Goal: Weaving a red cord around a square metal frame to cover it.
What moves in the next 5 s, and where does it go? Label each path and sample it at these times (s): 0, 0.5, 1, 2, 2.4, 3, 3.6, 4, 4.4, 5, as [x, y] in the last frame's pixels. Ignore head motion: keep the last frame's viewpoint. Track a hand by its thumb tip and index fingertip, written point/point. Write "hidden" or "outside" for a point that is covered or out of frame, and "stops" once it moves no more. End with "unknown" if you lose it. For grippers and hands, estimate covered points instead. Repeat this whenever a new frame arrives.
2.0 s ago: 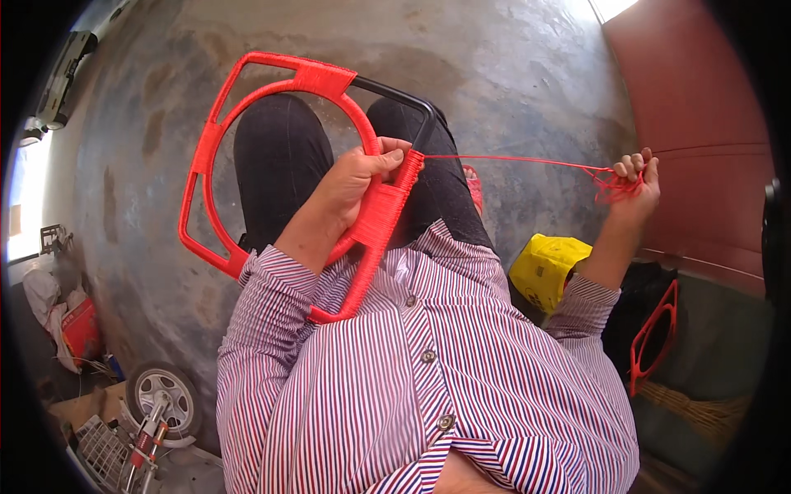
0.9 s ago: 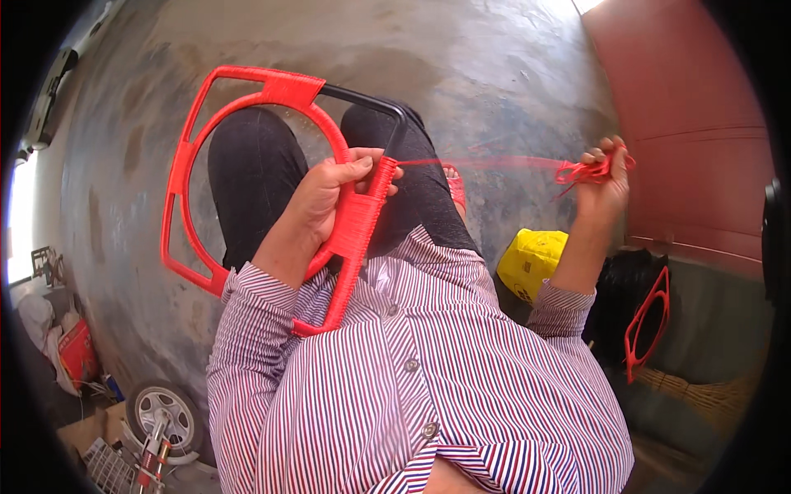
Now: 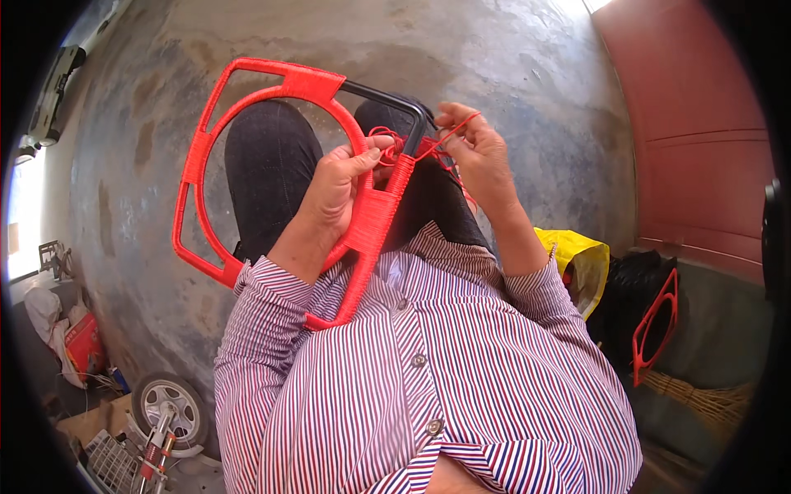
bundle of red cord: [393, 147] [394, 135] [540, 168] [423, 102] [412, 120] [439, 139] [556, 265] [629, 224] [421, 201] [401, 144]
left hand: [376, 149]/[389, 142] [366, 142]/[379, 127] [391, 158]/[404, 155] [362, 145]/[363, 131] [366, 139]/[383, 122] [378, 150]/[395, 145] [399, 164]/[400, 146] [398, 165]/[401, 149] [386, 163]/[400, 151] [369, 145]/[377, 129]
right hand: [435, 138]/[442, 109] [409, 140]/[410, 124] [547, 168]/[528, 147] [459, 108]/[448, 103] [430, 109]/[429, 89] [463, 148]/[465, 146] [577, 262]/[562, 253] [704, 226]/[673, 213] [433, 204]/[435, 192] [427, 133]/[427, 115]

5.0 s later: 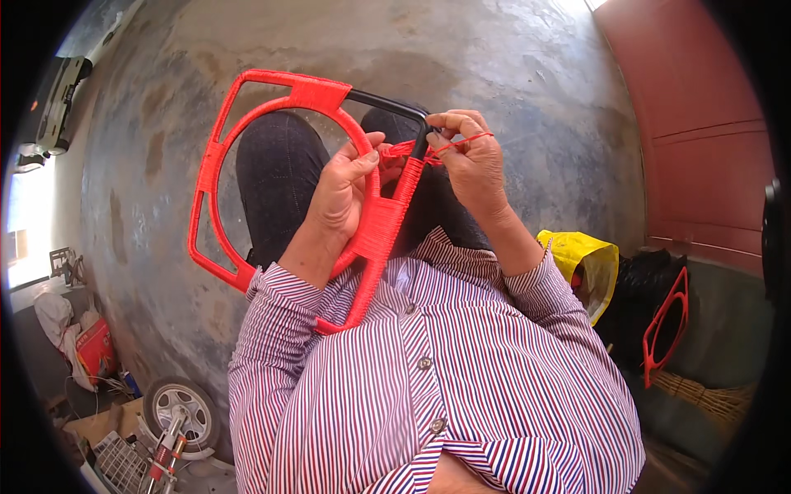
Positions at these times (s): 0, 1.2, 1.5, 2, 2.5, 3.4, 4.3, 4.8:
bundle of red cord: [408, 151] [544, 155] [475, 215] [454, 98] [411, 123] [557, 217] [443, 160] [400, 152]
left hand: [376, 152]/[384, 136] [394, 165]/[411, 160] [396, 165]/[412, 151] [367, 152]/[372, 138] [366, 145]/[399, 133] [407, 174]/[412, 154] [390, 156]/[413, 156] [368, 147]/[395, 140]
right hand: [433, 140]/[433, 122] [565, 147]/[548, 134] [514, 211]/[505, 214] [479, 108]/[472, 111] [461, 114]/[459, 101] [551, 231]/[549, 210] [430, 169]/[432, 133] [410, 149]/[407, 132]

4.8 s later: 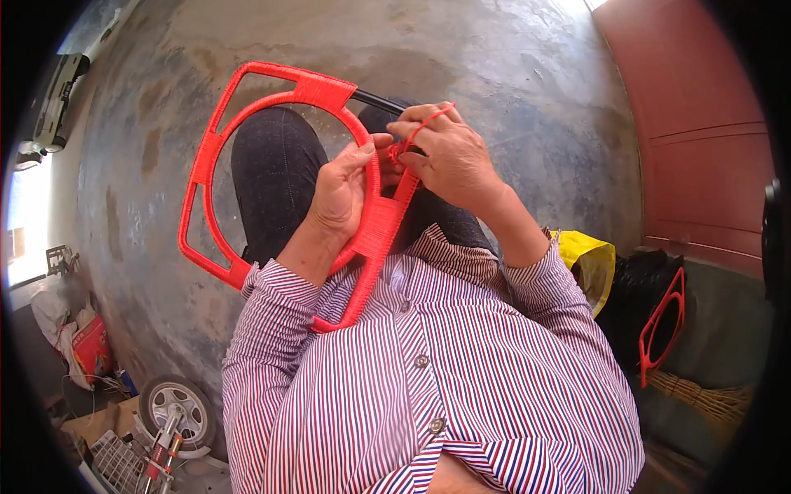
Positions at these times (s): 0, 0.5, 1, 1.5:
bundle of red cord: [399, 151] [520, 171] [437, 152] [479, 151]
left hand: [368, 145]/[395, 139] [380, 153]/[402, 154] [396, 175]/[415, 159] [390, 181]/[410, 163]
right hand: [410, 148]/[406, 131] [543, 167]/[533, 159] [456, 163]/[453, 172] [476, 171]/[458, 178]

